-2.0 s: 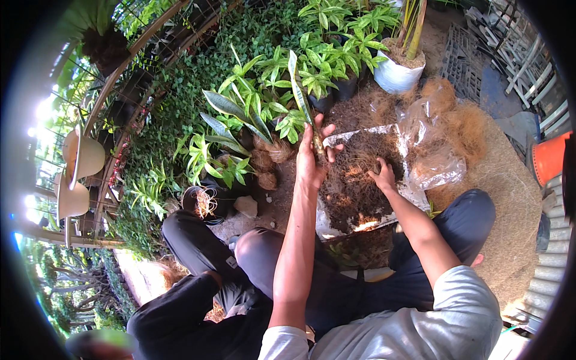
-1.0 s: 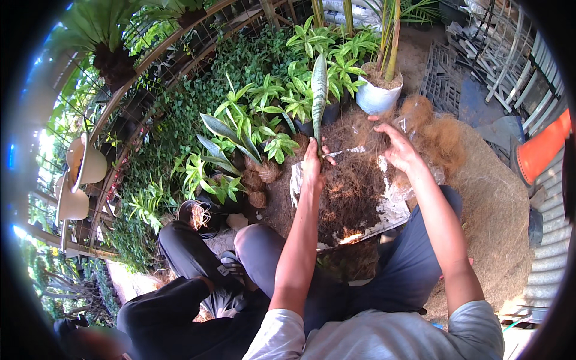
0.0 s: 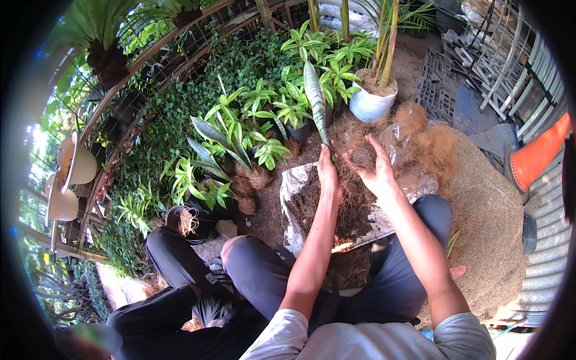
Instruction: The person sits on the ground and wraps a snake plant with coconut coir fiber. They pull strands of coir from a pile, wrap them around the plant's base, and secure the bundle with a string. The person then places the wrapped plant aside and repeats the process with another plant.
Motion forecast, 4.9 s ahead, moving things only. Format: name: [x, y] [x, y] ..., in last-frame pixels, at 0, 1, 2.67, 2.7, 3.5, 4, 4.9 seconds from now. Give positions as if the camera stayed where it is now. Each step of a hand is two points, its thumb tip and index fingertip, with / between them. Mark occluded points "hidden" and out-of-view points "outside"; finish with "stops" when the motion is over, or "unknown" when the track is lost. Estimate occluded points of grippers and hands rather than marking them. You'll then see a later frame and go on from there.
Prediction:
single-leaf snake plant with root ball: [320, 121] [330, 104] [359, 103] [359, 104] [387, 115] [382, 115] [392, 116]
left hand: [325, 147]/[334, 141] [328, 139]/[341, 131] [338, 143]/[344, 130] [339, 144]/[344, 129] [345, 143]/[333, 134] [347, 147]/[355, 144] [341, 151]/[350, 145]
right hand: [372, 138]/[364, 136] [366, 142]/[358, 138] [352, 153]/[350, 147] [351, 154]/[349, 148] [360, 146]/[358, 148] [356, 148]/[349, 149] [359, 148]/[354, 156]

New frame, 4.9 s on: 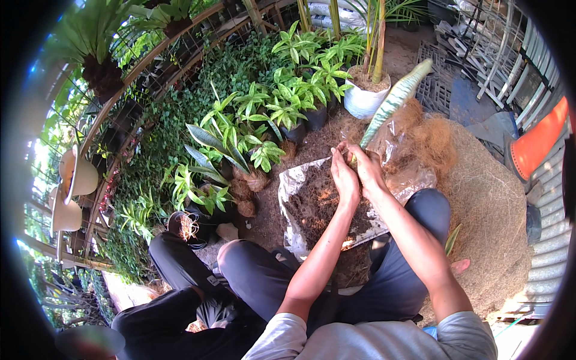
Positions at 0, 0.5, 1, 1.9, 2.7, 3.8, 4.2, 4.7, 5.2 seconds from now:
single-leaf snake plant with root ball: [384, 112] [391, 114] [398, 116] [390, 110] [388, 115] [393, 121] [393, 115] stops
left hand: [334, 150]/[344, 143] [350, 150]/[354, 146] [348, 148]/[358, 148] [347, 154]/[346, 147] [310, 132]/[313, 124] [354, 152]/[353, 141] [364, 154]/[359, 141] [368, 159]/[362, 142] [367, 159]/[363, 143]
right hand: [352, 146]/[348, 153] [356, 139]/[350, 152] [357, 144]/[350, 142] [352, 146]/[346, 148] [358, 144]/[356, 147] [362, 141]/[356, 138] [362, 144]/[360, 137] [366, 144]/[365, 140] [365, 146]/[365, 139]

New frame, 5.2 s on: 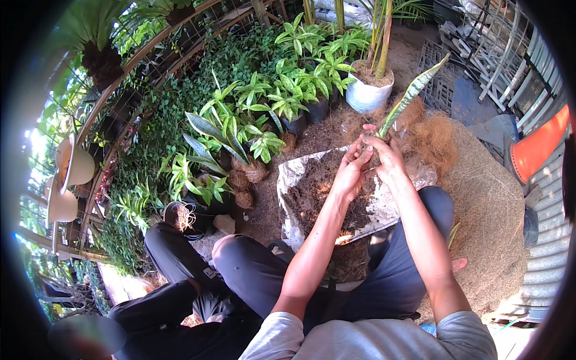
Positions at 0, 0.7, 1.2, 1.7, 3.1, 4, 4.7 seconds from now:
single-leaf snake plant with root ball: [400, 107] [385, 116] [383, 121] [382, 118] [386, 112] [382, 112] [376, 115]
left hand: [370, 152]/[366, 137] [361, 157]/[357, 145] [352, 150]/[350, 140] [355, 155]/[350, 146] [333, 192]/[328, 186] [351, 149]/[345, 135] [338, 128]/[333, 121]
right hand: [369, 140]/[369, 132] [358, 146]/[354, 144] [359, 140]/[352, 134] [354, 146]/[350, 143] [358, 129]/[355, 127] [357, 128]/[350, 129] [346, 138]/[340, 137]

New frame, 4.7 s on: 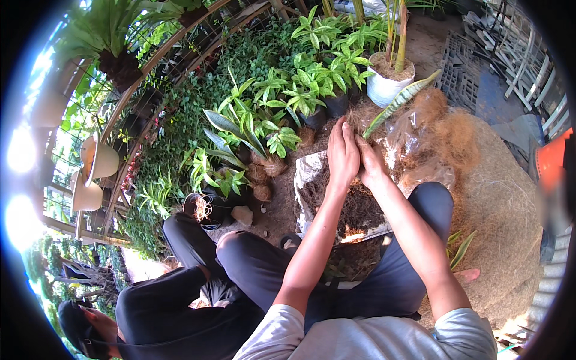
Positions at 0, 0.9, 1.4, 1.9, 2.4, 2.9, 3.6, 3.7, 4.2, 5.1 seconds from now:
single-leaf snake plant with root ball: [387, 112] [380, 110] [370, 112] [372, 110] [356, 106] [357, 102] [376, 122] [372, 120] [367, 126] [389, 132]
left hand: [345, 127]/[343, 118] [332, 135]/[325, 123] [316, 135]/[312, 132] [336, 135]/[336, 129] [335, 142]/[339, 135] [351, 142]/[345, 135] [335, 137]/[329, 128] [334, 136]/[325, 128] [329, 142]/[323, 134] [305, 148]/[307, 148]
right hand: [356, 136]/[351, 134] [351, 141]/[350, 139] [339, 146]/[344, 145] [346, 142]/[342, 141] [353, 141]/[350, 128] [364, 132]/[346, 130] [350, 145]/[346, 145] [348, 144]/[342, 146] [345, 150]/[342, 153] [369, 137]/[362, 140]

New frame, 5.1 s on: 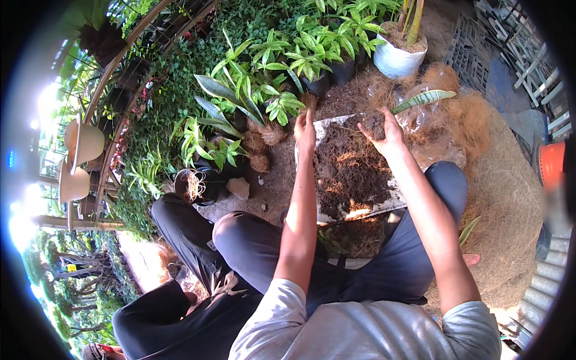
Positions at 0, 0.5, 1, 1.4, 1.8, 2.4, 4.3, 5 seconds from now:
single-leaf snake plant with root ball: [405, 105] [398, 104] [397, 102] [407, 104] [424, 95] [423, 95] [355, 65] [372, 61]
left hand: [311, 115]/[313, 116] [315, 167]/[307, 157] [319, 134]/[314, 129] [367, 115]/[373, 106] [391, 116]/[384, 98] [379, 108]/[380, 97] [358, 100]/[358, 101] [367, 101]/[370, 101]
right hand: [383, 109]/[375, 111] [377, 110]/[369, 111] [376, 106]/[369, 107] [381, 106]/[370, 102] [393, 102]/[384, 96] [392, 105]/[383, 96] [390, 97]/[372, 90] [387, 101]/[375, 103]

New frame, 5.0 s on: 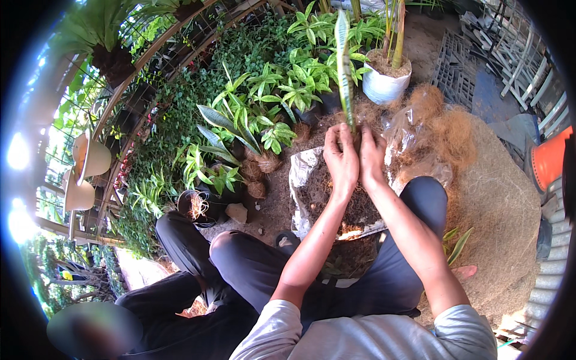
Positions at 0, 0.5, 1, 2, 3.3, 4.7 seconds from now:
single-leaf snake plant with root ball: [347, 90] [342, 92] [317, 97] [339, 94] [333, 91] [383, 97]
left hand: [342, 128]/[347, 127] [352, 130]/[345, 129] [315, 130]/[329, 129] [334, 136]/[337, 125] [328, 137]/[337, 135] [351, 134]/[350, 118]
right hand: [363, 125]/[353, 129] [365, 123]/[357, 129] [354, 123]/[342, 115] [354, 134]/[346, 130] [353, 129]/[347, 124] [366, 131]/[358, 126]

